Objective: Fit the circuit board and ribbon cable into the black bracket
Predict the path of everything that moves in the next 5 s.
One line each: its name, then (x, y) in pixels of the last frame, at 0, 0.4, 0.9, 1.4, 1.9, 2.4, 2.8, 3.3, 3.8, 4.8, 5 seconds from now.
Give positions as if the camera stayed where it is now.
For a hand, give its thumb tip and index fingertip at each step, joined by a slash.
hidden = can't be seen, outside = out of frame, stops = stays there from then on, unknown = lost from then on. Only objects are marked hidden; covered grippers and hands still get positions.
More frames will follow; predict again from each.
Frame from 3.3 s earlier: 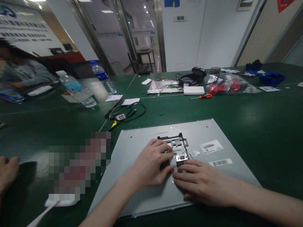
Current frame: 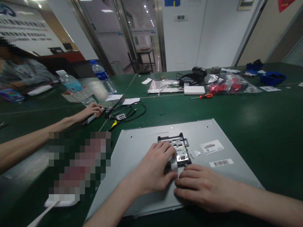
left hand: (174, 174)/(176, 160) (174, 178)/(177, 161) (172, 168)/(175, 160) (173, 167)/(175, 160) (172, 169)/(175, 158) (175, 176)/(175, 159) (174, 181)/(175, 159) (173, 169)/(174, 156) (172, 165)/(174, 159) stops
right hand: (186, 199)/(177, 195) (187, 198)/(177, 195) (189, 191)/(177, 185) (188, 192)/(176, 186) (187, 193)/(178, 188) (187, 194)/(177, 189) (188, 195)/(179, 192) (190, 195)/(180, 193) (189, 195)/(181, 194) (184, 194)/(173, 179) (184, 194)/(174, 179)

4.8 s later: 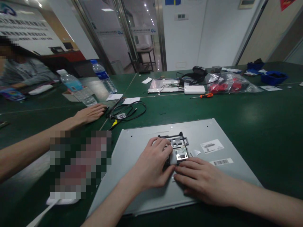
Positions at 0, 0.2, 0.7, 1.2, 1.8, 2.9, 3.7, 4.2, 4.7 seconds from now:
right hand: (184, 193)/(173, 178) (184, 193)/(173, 178) (184, 192)/(174, 181) (184, 192)/(175, 181) (184, 191)/(175, 181) (184, 191)/(175, 181) (184, 191)/(175, 184) (184, 192)/(175, 186) (187, 193)/(178, 187)

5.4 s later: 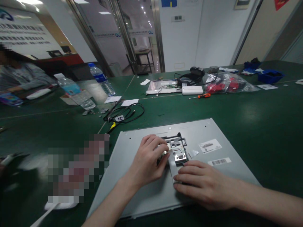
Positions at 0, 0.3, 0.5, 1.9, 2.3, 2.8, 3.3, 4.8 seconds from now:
grey metal monitor panel: (171, 161) (171, 161) (171, 161) (183, 162) (182, 159) (180, 158) (212, 146) (261, 138)
left hand: (167, 154)/(169, 154) (165, 150)/(167, 150) (161, 146)/(164, 146) (113, 223)/(113, 193) (113, 214)/(112, 188) (110, 208)/(109, 186) (147, 220)/(153, 182) (157, 208)/(165, 190)
right hand: (186, 194)/(176, 190) (187, 186)/(177, 181) (195, 155)/(191, 152) (233, 187)/(229, 162) (228, 183)/(225, 160) (223, 180)/(220, 158) (162, 179)/(164, 159) (201, 171)/(204, 156)

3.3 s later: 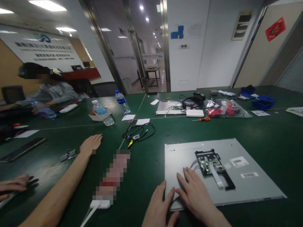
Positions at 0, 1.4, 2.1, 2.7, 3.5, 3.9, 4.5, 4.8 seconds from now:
grey metal monitor panel: (211, 168) (243, 164) (192, 172) (183, 176) (181, 182) stops
white flat ribbon cable: (216, 176) (216, 176) (216, 176) (216, 176) (216, 176) (216, 176) (183, 192) (182, 191)
green circuit board in black bracket: (210, 165) (210, 165) (210, 165) (210, 165) (210, 165) (183, 176) stops
left hand: (172, 212)/(174, 189) (177, 204)/(182, 194) (168, 196)/(162, 176) (155, 203)/(151, 182) (170, 183)/(170, 168) (183, 167)/(182, 167) (182, 178)/(180, 177) (181, 178)/(179, 179)
right hand: (179, 188)/(179, 174) (203, 184)/(206, 174) (215, 185)/(217, 168) (211, 195)/(213, 176) (212, 192)/(211, 176) (196, 189)/(190, 182) (189, 205)/(182, 194) (188, 207)/(181, 197)

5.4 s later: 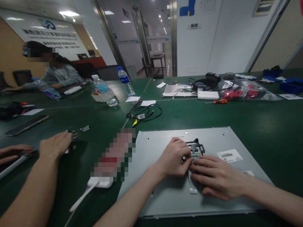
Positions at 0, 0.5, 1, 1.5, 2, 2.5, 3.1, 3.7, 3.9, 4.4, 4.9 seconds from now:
white flat ribbon cable: (191, 177) (189, 176) (191, 175) (191, 172) (190, 171) (191, 171) (189, 178) (192, 173) (195, 172) stops

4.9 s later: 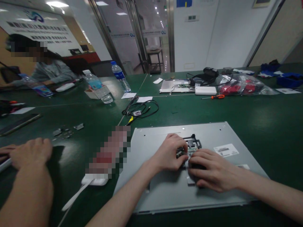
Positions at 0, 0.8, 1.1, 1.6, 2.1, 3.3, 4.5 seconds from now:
right hand: (197, 185)/(189, 174) (196, 185)/(189, 174) (196, 185)/(188, 175) (195, 185)/(190, 175) (196, 183)/(188, 173) (194, 194)/(190, 174) (192, 191)/(190, 178)

